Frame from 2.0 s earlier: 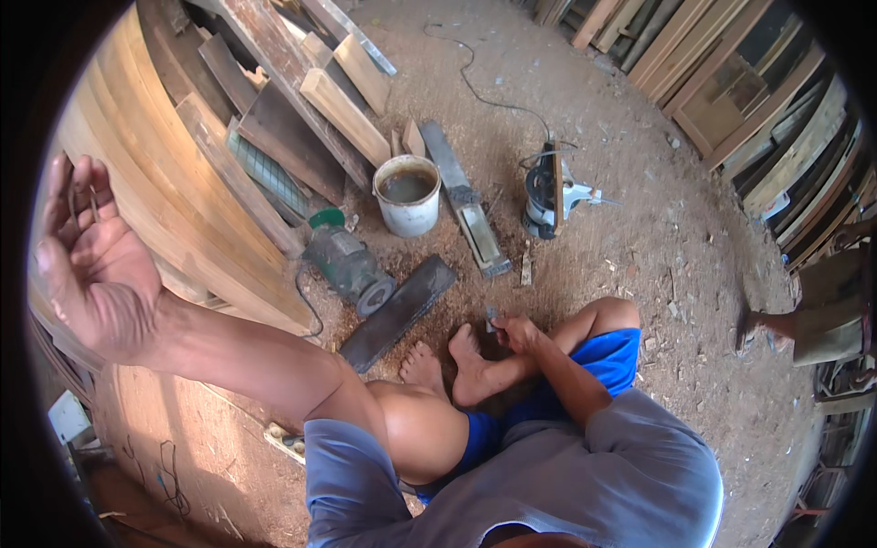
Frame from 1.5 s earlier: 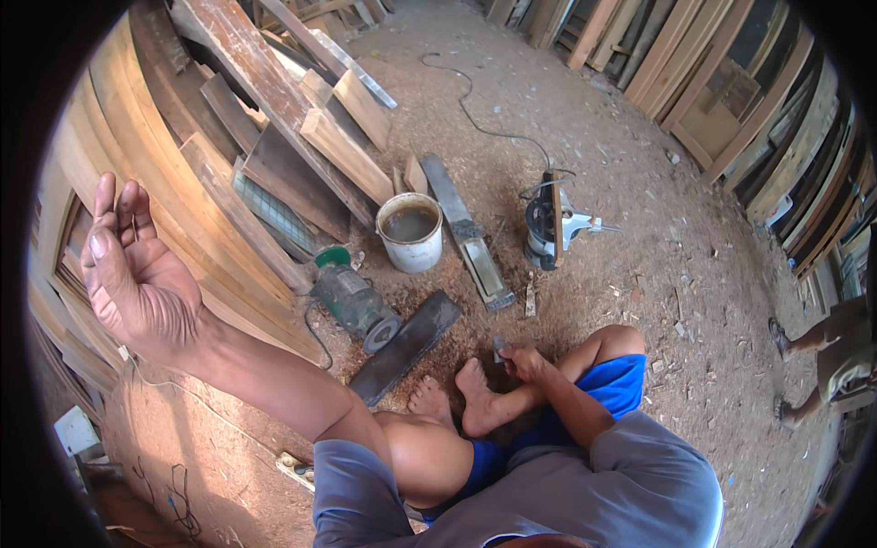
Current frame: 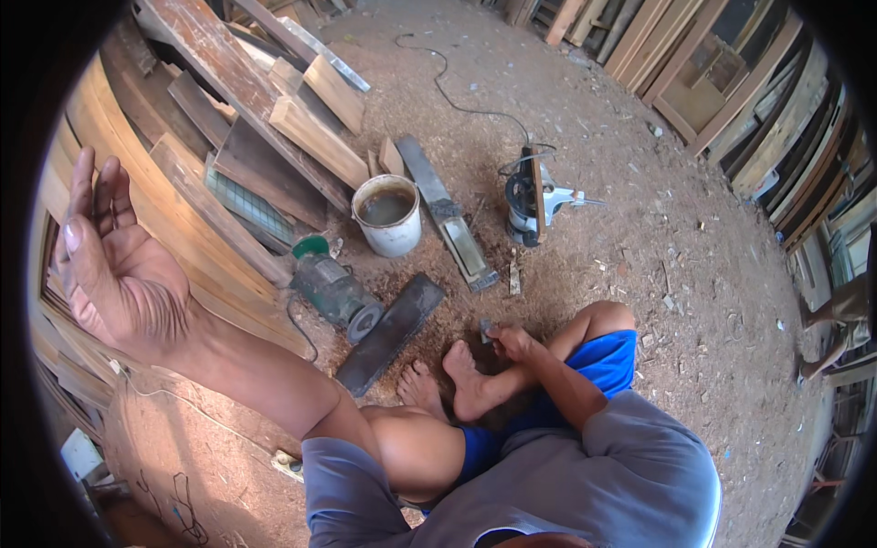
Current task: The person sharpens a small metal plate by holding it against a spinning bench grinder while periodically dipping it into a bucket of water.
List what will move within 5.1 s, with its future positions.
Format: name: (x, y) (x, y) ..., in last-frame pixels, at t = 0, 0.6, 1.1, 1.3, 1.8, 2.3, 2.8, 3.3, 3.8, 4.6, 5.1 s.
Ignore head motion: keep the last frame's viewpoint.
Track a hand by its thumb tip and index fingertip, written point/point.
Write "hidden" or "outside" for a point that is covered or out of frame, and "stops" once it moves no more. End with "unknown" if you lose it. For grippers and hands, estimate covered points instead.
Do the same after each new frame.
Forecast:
small metal plate: (486, 332) (483, 330) (489, 330) (491, 329) (506, 248) (541, 290) (535, 292) (534, 292) (534, 291) (532, 296) (532, 298)
left hand: (72, 231)/(86, 176) (53, 263)/(63, 199) (52, 256)/(59, 193) (53, 254)/(60, 189) (78, 210)/(89, 150) (119, 150)/(140, 91) (99, 169)/(119, 104) (130, 134)/(159, 77) (124, 140)/(144, 84) (119, 168)/(134, 120) (101, 187)/(113, 138)
right hand: (485, 330)/(488, 336) (485, 328)/(487, 331) (491, 329)/(494, 333) (493, 329)/(495, 333) (505, 252)/(506, 259) (540, 290)/(543, 294) (536, 294)/(538, 297) stops

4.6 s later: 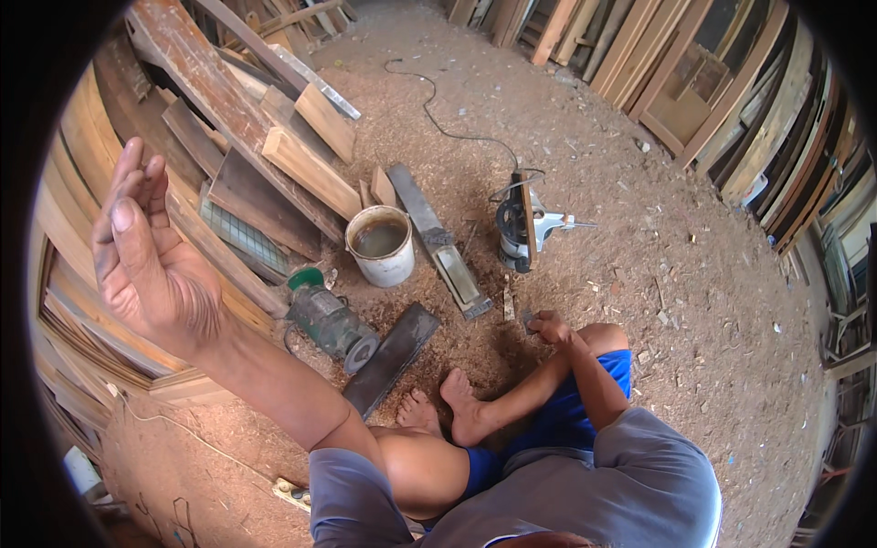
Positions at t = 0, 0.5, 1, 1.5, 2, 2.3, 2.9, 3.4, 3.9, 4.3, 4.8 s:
small metal plate: (528, 321) (528, 323) (530, 321) (530, 322) (528, 321) (491, 320) (421, 352) (391, 368) (452, 348) (453, 354) (462, 356)
left hand: (118, 213)/(130, 163) (101, 231)/(110, 182) (95, 228)/(109, 176) (97, 226)/(111, 173) (85, 236)/(98, 181) (80, 250)/(87, 188) (61, 370)/(57, 318) (71, 405)/(63, 368) (106, 268)/(110, 239) (336, 239)/(327, 216) (451, 452)/(443, 412)
right hand: (528, 322)/(529, 325) (528, 323)/(530, 327) (530, 322)/(531, 326) (529, 322)/(530, 326) (528, 323)/(531, 326) (493, 327)/(493, 326) (424, 350)/(426, 347) (394, 365)/(395, 366) (454, 346)/(453, 348) (455, 352)/(456, 354) (461, 352)/(464, 357)

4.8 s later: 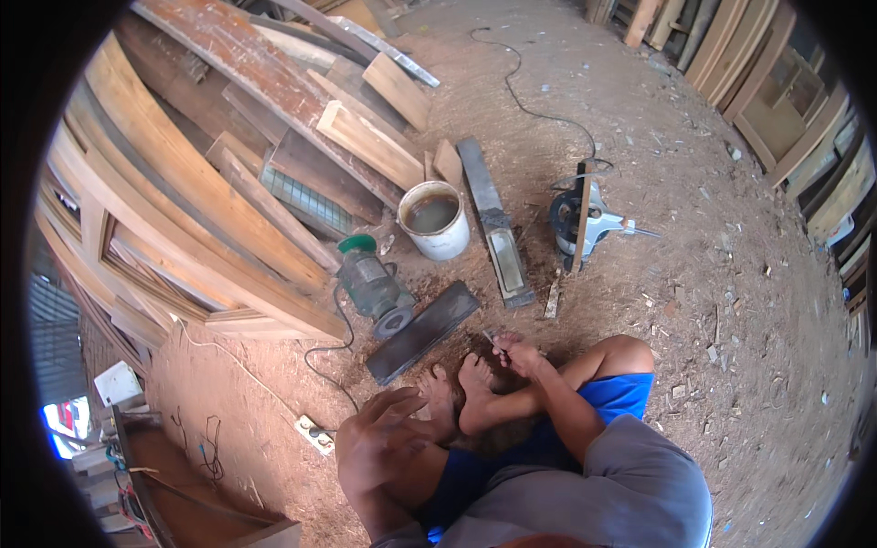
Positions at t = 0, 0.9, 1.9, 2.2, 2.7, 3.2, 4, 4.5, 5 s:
small metal plate: (493, 342) (434, 209) (396, 213) (376, 287) (379, 346) (388, 349) (390, 364) stops
left hand: (418, 440)/(417, 403) (370, 410)/(383, 385) (383, 404)/(388, 388) (369, 378)/(365, 367) (384, 368)/(378, 359) (388, 368)/(389, 363) (398, 376)/(387, 350) (392, 368)/(392, 357) (393, 367)/(394, 358)
right hand: (493, 338)/(494, 344) (433, 213)/(437, 210) (400, 223)/(401, 217) (380, 294)/(383, 288) (380, 346)/(389, 344) (393, 358)/(395, 360) stops

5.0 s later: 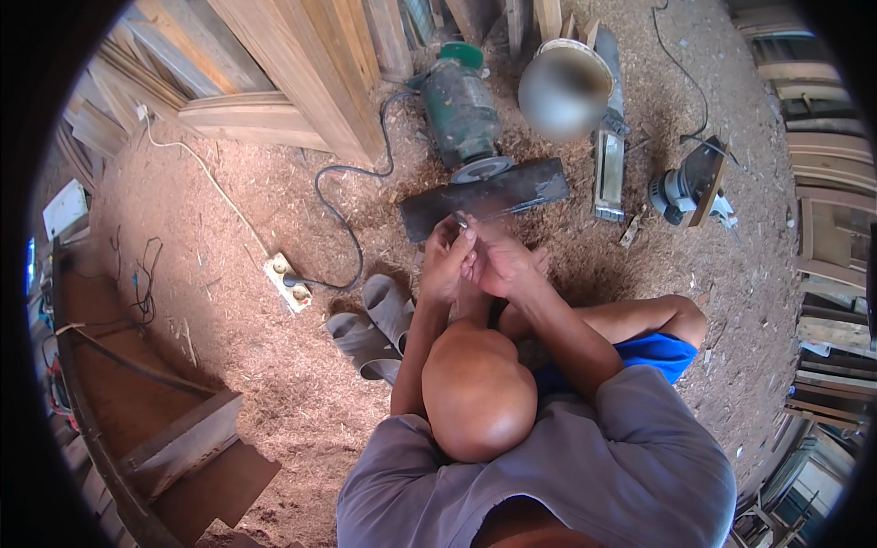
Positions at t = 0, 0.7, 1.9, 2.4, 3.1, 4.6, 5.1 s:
small metal plate: (465, 226) (462, 238) (453, 247) (453, 257) (472, 253) (488, 213) (490, 218)
left hand: (471, 230)/(466, 216) (448, 252)/(485, 220) (438, 248)/(468, 235) (422, 246)/(453, 240) (444, 241)/(469, 232) (480, 203)/(484, 203) (477, 205)/(479, 205)
right hand: (474, 218)/(466, 222) (476, 245)/(468, 244) (467, 251)/(461, 251) (470, 264)/(463, 261) (488, 260)/(482, 259) (505, 236)/(504, 223) (507, 235)/(505, 222)

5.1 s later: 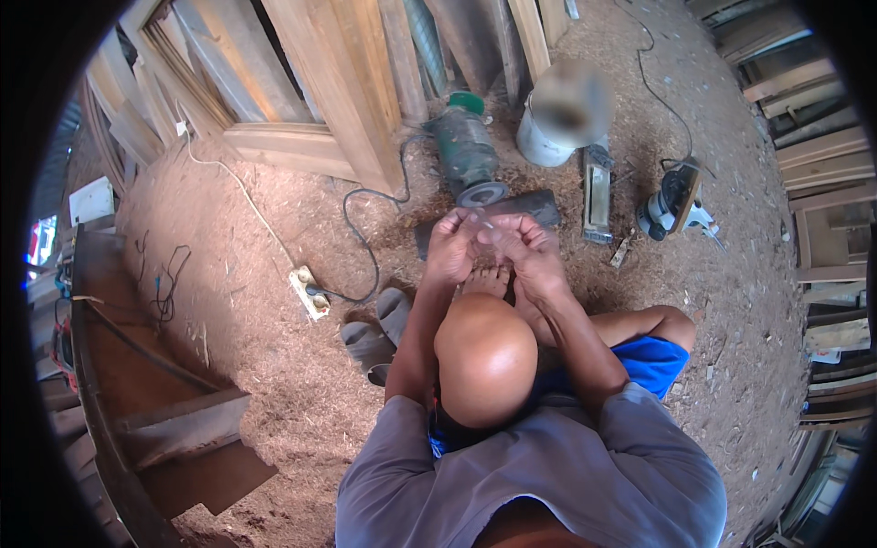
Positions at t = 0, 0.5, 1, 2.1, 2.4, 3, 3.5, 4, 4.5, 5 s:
small metal plate: (482, 223) (431, 221) (426, 225) (467, 231) (481, 242) (474, 224) stops
left hand: (474, 217)/(475, 217) (420, 214)/(421, 210) (414, 221)/(414, 217) (450, 243)/(448, 243) (464, 251)/(462, 249) (461, 230)/(453, 231) stops
right hand: (494, 230)/(493, 222) (438, 229)/(436, 217) (432, 234)/(430, 223) (490, 231)/(488, 230) (496, 242)/(497, 241) (489, 225)/(490, 224) (487, 221)/(487, 222) stops

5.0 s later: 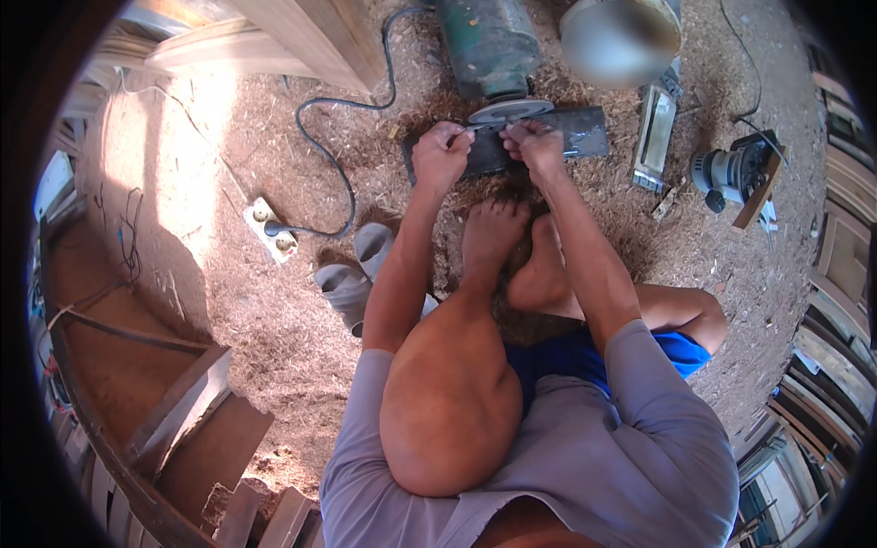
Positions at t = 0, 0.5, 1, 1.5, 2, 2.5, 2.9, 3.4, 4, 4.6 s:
left hand: (465, 134)/(461, 136) (464, 133)/(462, 136) (460, 134)/(459, 136) (468, 134)/(464, 135) (467, 134)/(464, 135) (461, 133)/(458, 135) (462, 134)/(461, 134) (472, 132)/(470, 133) (482, 132)/(479, 132) (478, 128)/(477, 132)

